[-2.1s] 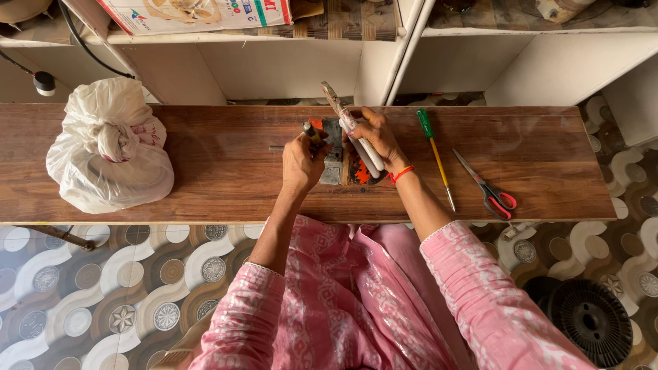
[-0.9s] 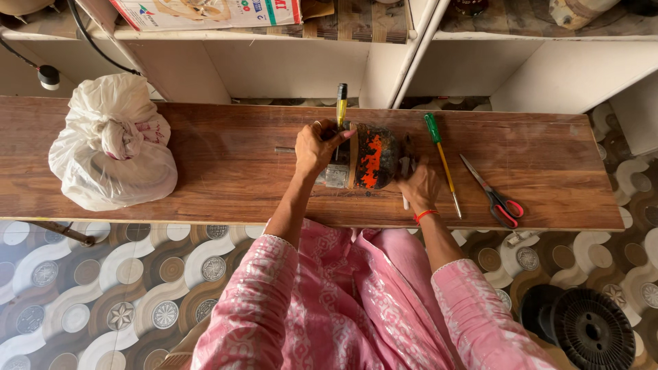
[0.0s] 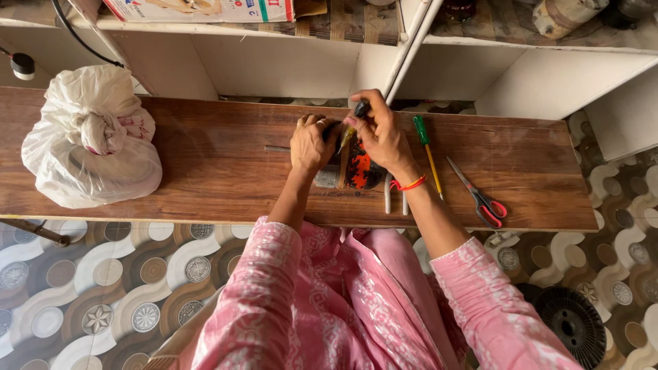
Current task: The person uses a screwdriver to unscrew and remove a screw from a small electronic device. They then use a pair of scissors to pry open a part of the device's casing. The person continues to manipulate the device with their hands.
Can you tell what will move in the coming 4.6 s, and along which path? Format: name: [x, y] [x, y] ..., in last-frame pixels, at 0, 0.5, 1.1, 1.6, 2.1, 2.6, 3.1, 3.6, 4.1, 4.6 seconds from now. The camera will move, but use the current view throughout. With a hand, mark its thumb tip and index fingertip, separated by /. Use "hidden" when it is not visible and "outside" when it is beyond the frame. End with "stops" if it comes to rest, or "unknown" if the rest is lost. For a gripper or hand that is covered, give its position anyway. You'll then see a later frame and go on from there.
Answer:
yellow tester screwdriver with black cap: [352, 125] [345, 129] [339, 126] [338, 127] [338, 126] [367, 141] [368, 142] [353, 152] [326, 178] [360, 128]
right hand: [348, 114]/[351, 100] [337, 135]/[345, 120] [332, 131]/[338, 118] [330, 125]/[337, 121] [329, 127]/[334, 134] [355, 128]/[358, 146] [357, 129]/[362, 151] [335, 146]/[345, 157] [312, 177]/[332, 176] [342, 122]/[352, 144]

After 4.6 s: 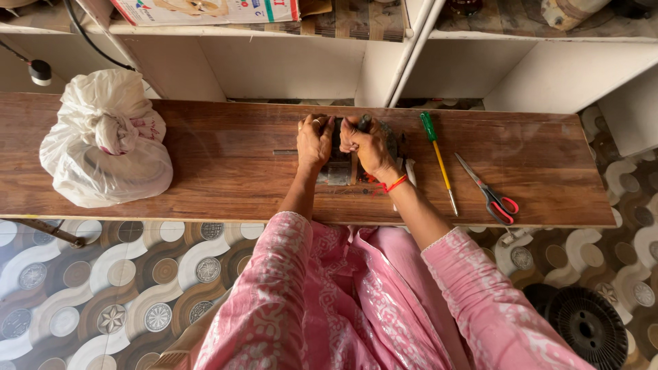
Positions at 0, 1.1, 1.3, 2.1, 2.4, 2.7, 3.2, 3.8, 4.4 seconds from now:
yellow tester screwdriver with black cap: [361, 127] [342, 146] [331, 172] [332, 170] [344, 152] [336, 147] [368, 120] [349, 108] [358, 109]
left hand: [333, 118]/[328, 118] [333, 118]/[328, 119] [332, 119]/[329, 119] [331, 121]/[327, 120] [331, 120]/[329, 118] [332, 120]/[327, 120] [329, 122]/[328, 120] [326, 134]/[330, 124] [333, 125]/[328, 130]
right hand: [343, 122]/[354, 143] [322, 143]/[325, 151] [309, 172]/[331, 171] [312, 166]/[332, 168] [325, 147]/[328, 158] [317, 146]/[322, 157] [360, 105]/[360, 121] [341, 108]/[338, 121] [357, 102]/[344, 119]

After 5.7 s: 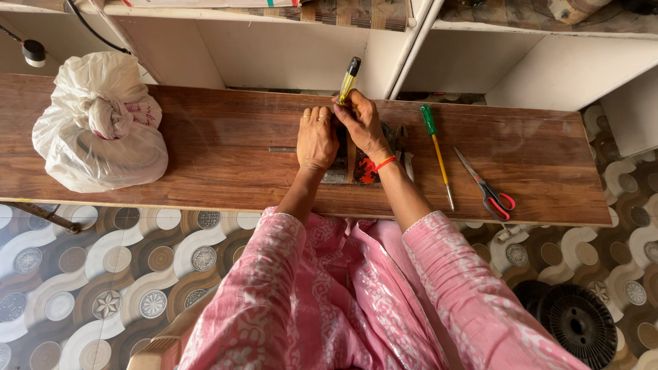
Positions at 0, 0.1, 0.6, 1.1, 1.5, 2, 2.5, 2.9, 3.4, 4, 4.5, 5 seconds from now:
yellow tester screwdriver with black cap: [347, 86] [348, 87] [301, 84] [305, 102] [325, 97] [324, 98] [330, 102] [339, 104] [354, 102] [343, 110] [352, 106] [349, 110]
left hand: [328, 126]/[326, 118] [330, 122]/[329, 117] [319, 105]/[313, 110] [323, 115]/[316, 119] [332, 116]/[323, 117] [333, 118]/[324, 118] [337, 122]/[327, 122] [337, 125]/[331, 122] [352, 142]/[303, 112] [345, 142]/[311, 125] [347, 142]/[314, 134] [345, 141]/[311, 128]
right hand: [335, 106]/[336, 106] [340, 102]/[335, 102] [372, 93]/[358, 91] [363, 124]/[352, 124] [365, 123]/[353, 123] [365, 122]/[352, 124] [361, 122]/[350, 124] [342, 106]/[338, 100] [343, 109]/[343, 113] [333, 116]/[334, 117] [343, 106]/[340, 112] [335, 114]/[337, 116]

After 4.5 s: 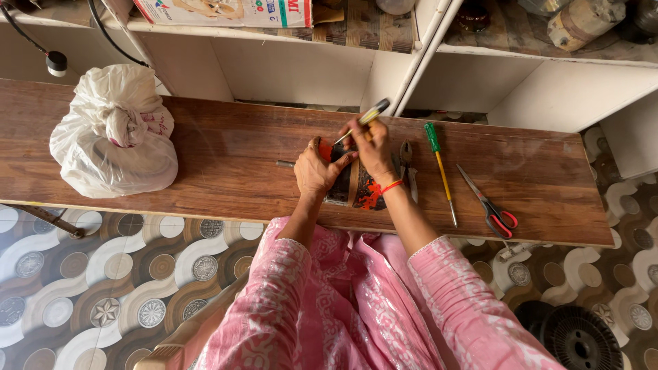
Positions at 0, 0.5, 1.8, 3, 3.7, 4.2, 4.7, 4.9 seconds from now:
yellow tester screwdriver with black cap: [362, 121] [359, 125] [356, 129] [358, 128] [356, 128] [355, 128] [356, 127] [348, 130]
right hand: [353, 121]/[350, 127] [345, 128]/[347, 130] [343, 131]/[344, 134] [343, 130]/[344, 135] [342, 132]/[344, 135] [340, 131]/[342, 134] [343, 130]/[343, 133] [336, 132]/[340, 134]

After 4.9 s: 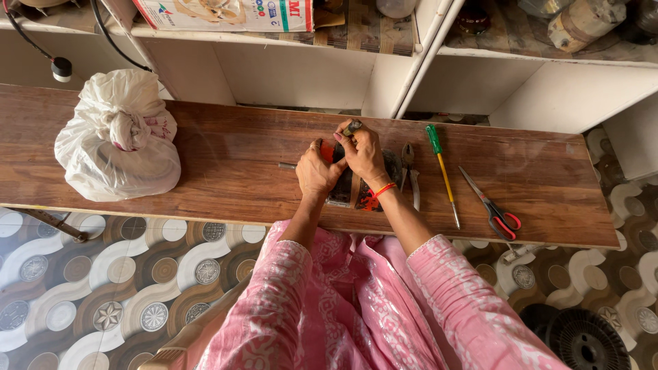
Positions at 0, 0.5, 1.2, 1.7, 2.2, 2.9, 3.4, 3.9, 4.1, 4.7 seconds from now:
yellow tester screwdriver with black cap: [350, 131] [362, 120] [362, 119] [363, 123] [371, 138] [369, 136] [370, 132] stops
left hand: [352, 156]/[328, 149] [356, 152]/[331, 148] [357, 150]/[332, 149] [358, 150]/[333, 149] [354, 145]/[323, 153] [355, 143]/[331, 148] [357, 142]/[327, 149] stops
right hand: [338, 133]/[341, 135] [350, 122]/[348, 129] [350, 120]/[349, 124] [348, 125]/[347, 131] [352, 141]/[353, 138] [348, 141]/[353, 135] [350, 140]/[354, 131] [351, 136]/[356, 130] [354, 134]/[358, 131] [352, 139]/[356, 134]

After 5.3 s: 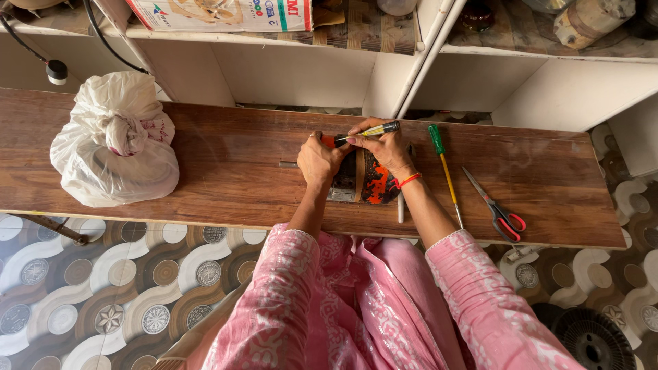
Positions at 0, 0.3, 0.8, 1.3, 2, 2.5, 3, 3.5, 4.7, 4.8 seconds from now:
yellow tester screwdriver with black cap: [370, 132] [370, 130] [369, 131] [370, 130] [372, 129] [370, 130] [373, 129] [370, 130] [390, 116] [390, 123]
left hand: [357, 143]/[327, 145] [358, 143]/[327, 145] [357, 142]/[327, 144] [359, 142]/[326, 141] [356, 142]/[326, 134] [357, 143]/[327, 135] [357, 143]/[327, 135] [356, 142]/[327, 134] [328, 129]/[323, 135] [327, 129]/[321, 133]
right hand: [348, 141]/[352, 134] [349, 137]/[352, 132] [348, 138]/[350, 133] [349, 139]/[352, 133] [352, 135]/[356, 132] [351, 139]/[354, 132] [354, 134]/[357, 131] [350, 137]/[353, 131] [380, 111]/[380, 118] [380, 116]/[380, 124]

